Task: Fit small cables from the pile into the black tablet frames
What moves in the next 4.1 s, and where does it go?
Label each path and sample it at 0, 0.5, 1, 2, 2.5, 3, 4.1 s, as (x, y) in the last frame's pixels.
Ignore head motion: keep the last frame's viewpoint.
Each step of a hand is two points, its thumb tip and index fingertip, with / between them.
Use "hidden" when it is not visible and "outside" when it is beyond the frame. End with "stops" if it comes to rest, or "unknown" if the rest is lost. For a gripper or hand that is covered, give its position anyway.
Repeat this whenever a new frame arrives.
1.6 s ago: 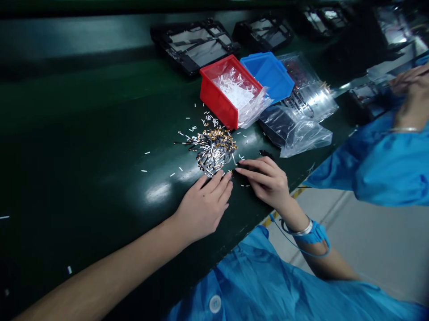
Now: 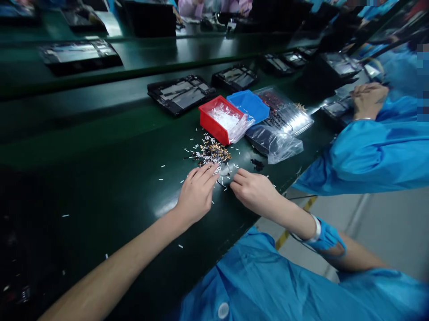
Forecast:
black tablet frame with silver panels: (181, 93) (181, 93) (181, 93) (181, 93) (157, 92) (174, 76) (181, 214)
small black cable: (226, 185) (223, 170) (218, 155) (190, 155) (215, 138) (223, 139) (192, 183)
left hand: (212, 184)/(222, 176) (223, 176)/(218, 188) (210, 166)/(212, 163) (199, 157)/(190, 141) (148, 118)/(125, 99) (148, 90)/(147, 90) outside/(217, 319)
right hand: (232, 184)/(235, 190) (233, 174)/(225, 175) (225, 139)/(221, 145) (201, 150)/(194, 151) (222, 135)/(216, 137) (230, 137)/(223, 140) (193, 171)/(197, 170)

